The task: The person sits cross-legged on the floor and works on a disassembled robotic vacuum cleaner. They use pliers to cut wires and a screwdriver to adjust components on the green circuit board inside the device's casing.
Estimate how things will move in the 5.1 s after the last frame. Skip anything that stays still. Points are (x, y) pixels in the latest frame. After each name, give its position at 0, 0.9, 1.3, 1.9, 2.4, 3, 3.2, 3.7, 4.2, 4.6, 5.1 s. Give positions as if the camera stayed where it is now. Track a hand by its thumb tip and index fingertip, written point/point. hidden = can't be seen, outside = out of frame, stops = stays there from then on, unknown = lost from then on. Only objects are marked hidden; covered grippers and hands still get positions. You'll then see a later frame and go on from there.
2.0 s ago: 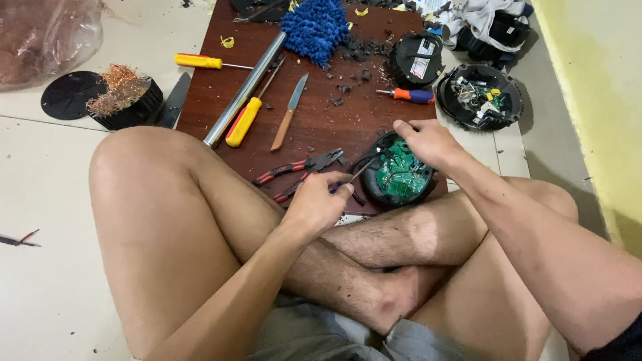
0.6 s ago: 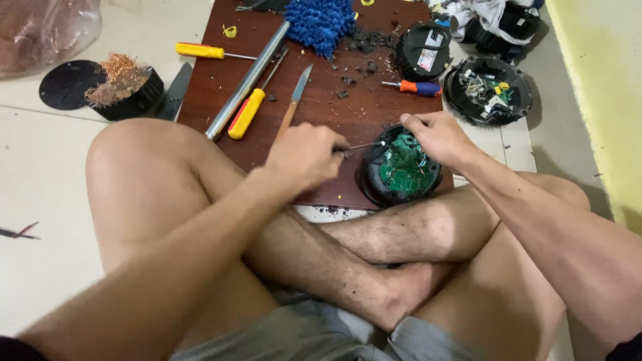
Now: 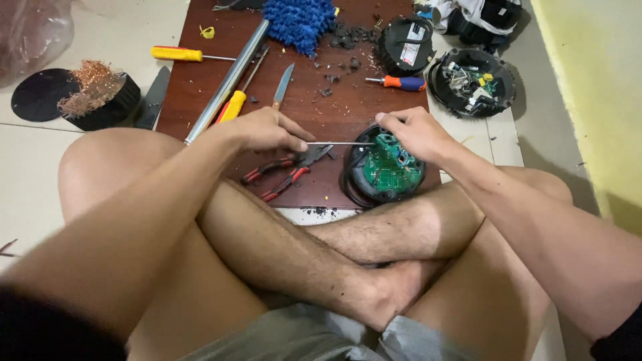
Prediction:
round black casing with green circuit board: (386, 167) (382, 160) (380, 123) (372, 138) (382, 141) (393, 130) (401, 126) (417, 130) (392, 134) (369, 147) (367, 147)
blue-handled screwdriver: (316, 143) (336, 197) (326, 185) (343, 184) (347, 191) (358, 178) (371, 167) (327, 153) (287, 140) stops
red and black pliers: (291, 166) (291, 166) (291, 166) (291, 166) (291, 166) (291, 166) (291, 166) (291, 166) (300, 161) (301, 146) (340, 201)
left hand: (305, 152)/(310, 142) (326, 210)/(337, 199) (315, 197)/(327, 183) (330, 192)/(336, 192) (348, 206)/(351, 198) (351, 193)/(355, 183) (365, 188)/(366, 171) (267, 152)/(264, 137) (287, 185)/(271, 169) (290, 166)/(274, 157) (339, 200)/(336, 208)
right hand: (379, 118)/(376, 129) (399, 122)/(406, 114) (405, 115)/(417, 124) (396, 137)/(408, 128) (404, 135)/(417, 131) (414, 125)/(416, 136) (407, 118)/(407, 135) (439, 129)/(433, 126) (369, 166)/(396, 131) (376, 188)/(376, 147) (379, 185)/(376, 157)

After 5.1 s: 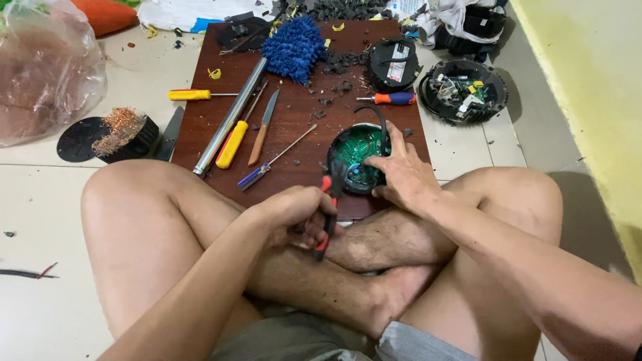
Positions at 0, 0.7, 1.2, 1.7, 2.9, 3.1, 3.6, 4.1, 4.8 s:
round black casing with green circuit board: (359, 158) (351, 164) (372, 159) (376, 159) (396, 152) (395, 151) (391, 153) stops
red and black pliers: (328, 209) (337, 213) (340, 210) (345, 209) (306, 182) stops
large yellow and red screwdriver: (241, 126) (241, 126) (241, 126) (241, 126) (248, 128) (253, 138) (329, 181) (333, 192) (334, 193)
left hand: (331, 209)/(330, 217) (339, 223)/(337, 228) (338, 230)/(340, 229) (343, 231)/(347, 232) (262, 150)/(237, 144) (252, 156)/(235, 155) (323, 198)/(319, 187) (325, 206)/(321, 190) (324, 209)/(320, 192)
right hand: (375, 192)/(369, 166) (370, 174)/(372, 172) (392, 141)/(401, 153) (407, 145)/(410, 156) (404, 125)/(412, 135) (404, 124)/(411, 136) (409, 117)/(410, 122) stops

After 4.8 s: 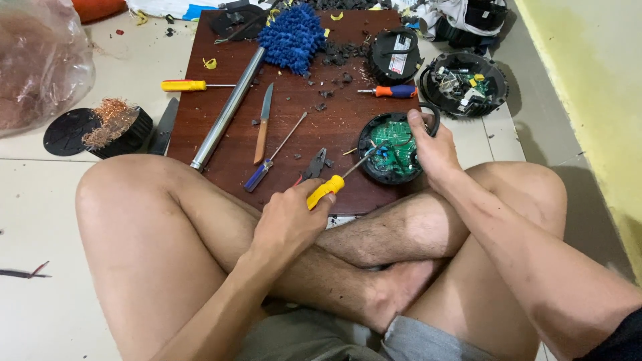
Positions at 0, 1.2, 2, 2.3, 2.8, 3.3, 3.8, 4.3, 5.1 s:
large yellow and red screwdriver: (334, 185) (328, 181) (332, 190) (332, 190) (333, 191) (342, 191) (343, 193) (352, 198) (353, 195)
left hand: (326, 201)/(321, 183) (327, 195)/(308, 180) (325, 203)/(327, 188) (324, 203)/(326, 190) (325, 203)/(328, 189) (337, 203)/(340, 192) (347, 214)/(328, 200) (363, 193)/(355, 203) (339, 188)/(337, 203)
right hand: (410, 111)/(410, 117) (407, 137)/(407, 130) (411, 135)/(409, 128) (410, 136)/(409, 129) (410, 136)/(407, 126) (409, 139)/(405, 130) (408, 140)/(408, 125) (410, 138)/(410, 120) (409, 138)/(402, 125)

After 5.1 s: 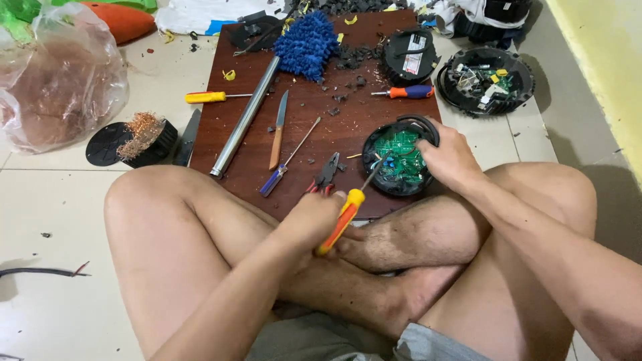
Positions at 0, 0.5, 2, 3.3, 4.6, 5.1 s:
large yellow and red screwdriver: (352, 203) (348, 210) (353, 212) (343, 221) stops
left hand: (345, 195)/(346, 210) (334, 203)/(339, 218) (361, 230)/(341, 227) (335, 217)/(330, 236) (334, 214)/(338, 237) (339, 212)/(345, 234)

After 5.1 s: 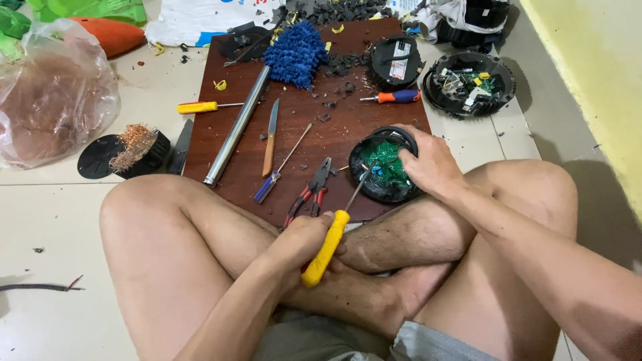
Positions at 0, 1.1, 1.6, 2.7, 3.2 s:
left hand: (330, 214)/(337, 236) (339, 232)/(332, 248) stops
right hand: (398, 149)/(390, 128) (389, 157)/(396, 160) (388, 161)/(390, 162) (387, 161)/(384, 161) (387, 144)/(392, 155)

